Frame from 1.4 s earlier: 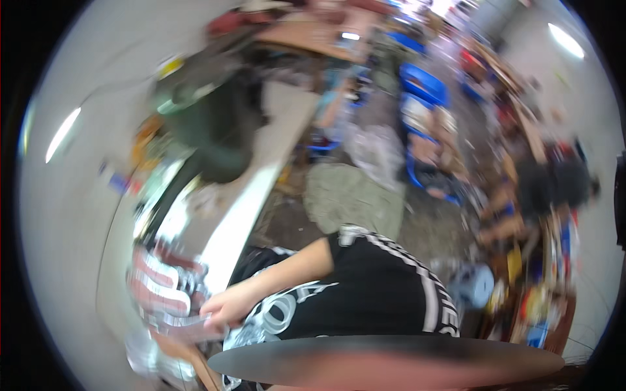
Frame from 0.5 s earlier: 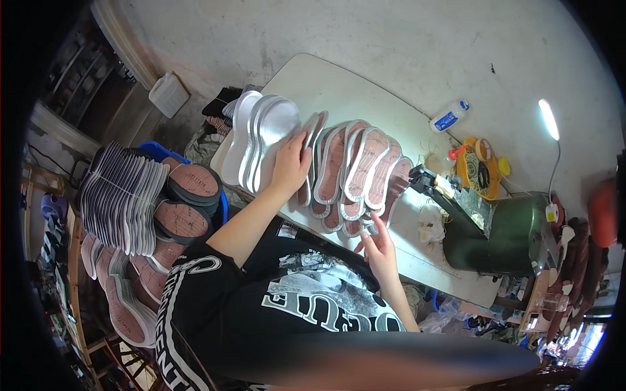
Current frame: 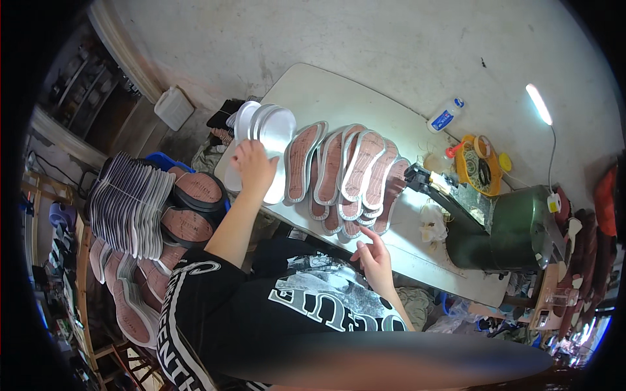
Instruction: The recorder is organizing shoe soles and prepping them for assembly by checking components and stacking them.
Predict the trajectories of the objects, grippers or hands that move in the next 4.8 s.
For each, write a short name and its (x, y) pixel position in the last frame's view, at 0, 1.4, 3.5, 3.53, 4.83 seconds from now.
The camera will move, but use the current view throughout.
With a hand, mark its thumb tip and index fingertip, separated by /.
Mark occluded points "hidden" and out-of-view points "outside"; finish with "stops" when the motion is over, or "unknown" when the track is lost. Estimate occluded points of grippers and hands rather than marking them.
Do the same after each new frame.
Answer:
pink insole with silver edging: (275, 147) (405, 220) (368, 211) (366, 214) (394, 218)
left hand: (272, 156)/(261, 149) (406, 171)/(402, 166) (359, 157)/(363, 157) (358, 159)/(364, 160) (400, 169)/(406, 164)
right hand: (359, 245)/(361, 230) (419, 239)/(408, 222) (378, 240)/(375, 220) (376, 240)/(373, 219) (402, 213)/(399, 225)

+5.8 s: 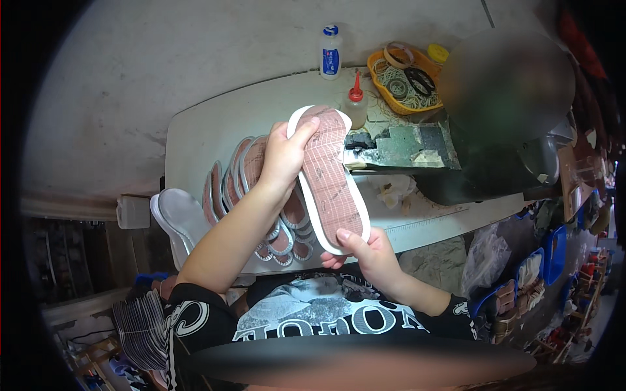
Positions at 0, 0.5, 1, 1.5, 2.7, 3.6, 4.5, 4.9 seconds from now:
pink insole with silver edging: (328, 179) (331, 152) (321, 148) (312, 154) (296, 200) (333, 163) (327, 145) (309, 151)
left hand: (317, 119)/(318, 122) (322, 92)/(313, 95) (334, 150)/(327, 135) (327, 148)/(317, 139) (330, 152)/(320, 167) (334, 130)/(324, 135) (329, 141)/(329, 127) (318, 146)/(305, 140)
right hand: (342, 231)/(327, 241) (348, 190)/(325, 198) (348, 166)/(322, 178) (348, 162)/(323, 170) (345, 149)/(335, 155) (342, 173)/(330, 170) (341, 162)/(322, 166) (349, 153)/(325, 162)

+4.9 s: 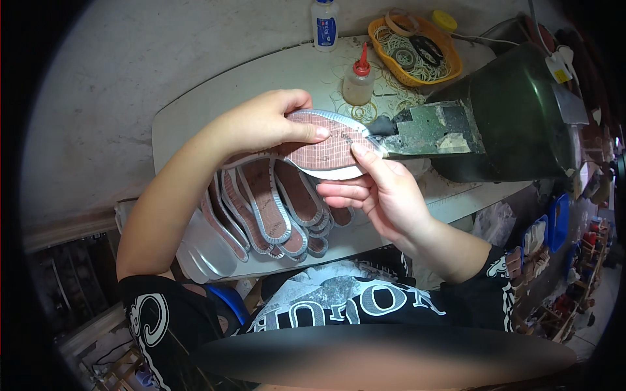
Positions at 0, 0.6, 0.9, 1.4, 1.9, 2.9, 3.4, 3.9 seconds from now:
pink insole with silver edging: (315, 145) (342, 194) (357, 184) (333, 150) (255, 229) (248, 231) (256, 230) (283, 211)
left hand: (326, 138)/(307, 130) (347, 144)/(323, 174) (350, 171)/(328, 186) (321, 122)/(317, 135) (216, 215)/(218, 184) (282, 262)/(276, 243) (292, 257)/(286, 236) (314, 243)/(297, 220)
right hand: (364, 146)/(335, 155) (347, 193)/(339, 176) (364, 181)/(350, 173) (362, 194)/(348, 197) (304, 271)/(304, 268) (294, 246)/(309, 237) (311, 237)/(302, 222) (324, 216)/(332, 215)

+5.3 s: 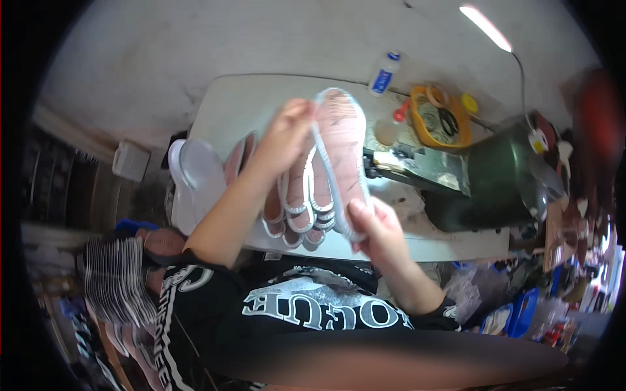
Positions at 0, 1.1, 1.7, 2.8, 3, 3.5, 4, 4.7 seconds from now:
pink insole with silver edging: (343, 161) hidden hidden (327, 175) stops
pink insole with silver edging: (202, 176) (328, 195) (353, 180) (379, 159) (376, 152) (361, 142) (328, 168) (382, 201)
left hand: (307, 111)/(308, 116) (321, 189)/(310, 162) (356, 162)/(354, 146) (381, 114)/(374, 120) (382, 103)/(366, 90) (373, 150)/(360, 135) (370, 156)/(351, 159) (380, 153)/(360, 172)
right hand: (356, 198)/(346, 209) (347, 217)/(340, 194) (359, 189)/(355, 200) (380, 192)/(359, 196) (381, 174)/(362, 177) (388, 160)/(363, 162) (391, 158)/(370, 163) (383, 217)/(370, 215)

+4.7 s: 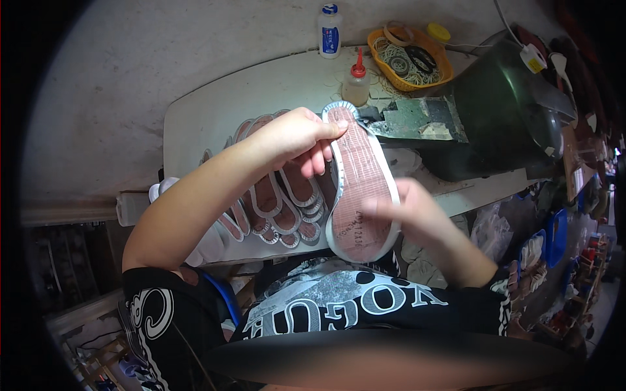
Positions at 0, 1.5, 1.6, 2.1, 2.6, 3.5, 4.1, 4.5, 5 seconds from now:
pink insole with silver edging: (360, 182) (321, 126) (320, 128) (307, 170) (348, 174) (232, 170) stops
pink insole with silver edging: (210, 244) (210, 244) (210, 244) (210, 244) (210, 244) (191, 206) (195, 209) (281, 145) (307, 164)
left hand: (345, 125)/(328, 154) (323, 117)/(314, 106) (322, 121)/(312, 112) (327, 140)/(313, 149) (343, 146)/(325, 171) (216, 218)/(192, 219) (193, 209)/(180, 205) (321, 212)/(297, 179) (296, 136)/(308, 117)
right hand: (366, 201)/(354, 199) (352, 134)/(330, 142) (354, 133)/(331, 141) (355, 129)/(337, 141) (346, 181)/(336, 176) (295, 206)/(298, 175) (403, 269)/(388, 248) (315, 191)/(299, 166) (359, 157)/(332, 138)

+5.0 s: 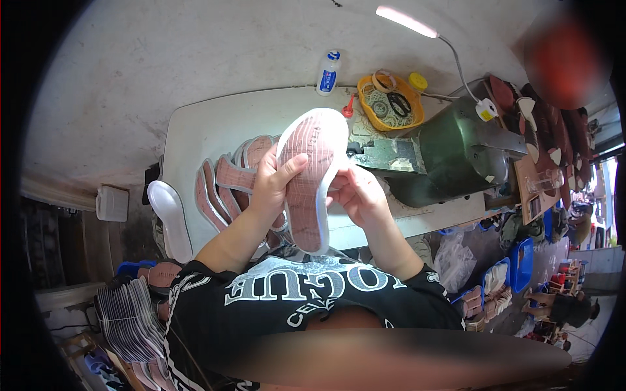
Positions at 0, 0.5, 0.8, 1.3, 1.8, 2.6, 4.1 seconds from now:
pink insole with silver edging: (310, 178) (321, 175) (323, 188) (329, 170) (334, 156) (322, 143) (304, 191)
left hand: (304, 157)/(312, 145) (317, 162)/(320, 149) (306, 161)/(310, 153) (316, 133)/(314, 132) (320, 120)/(309, 125) (325, 155)/(318, 143) (326, 161)/(314, 174)
right hand: (346, 177)/(327, 163) (330, 176)/(326, 180) (330, 184)/(329, 190) (339, 213)/(328, 222) (341, 192)/(327, 199) (341, 162)/(319, 172) (339, 159)/(328, 168)

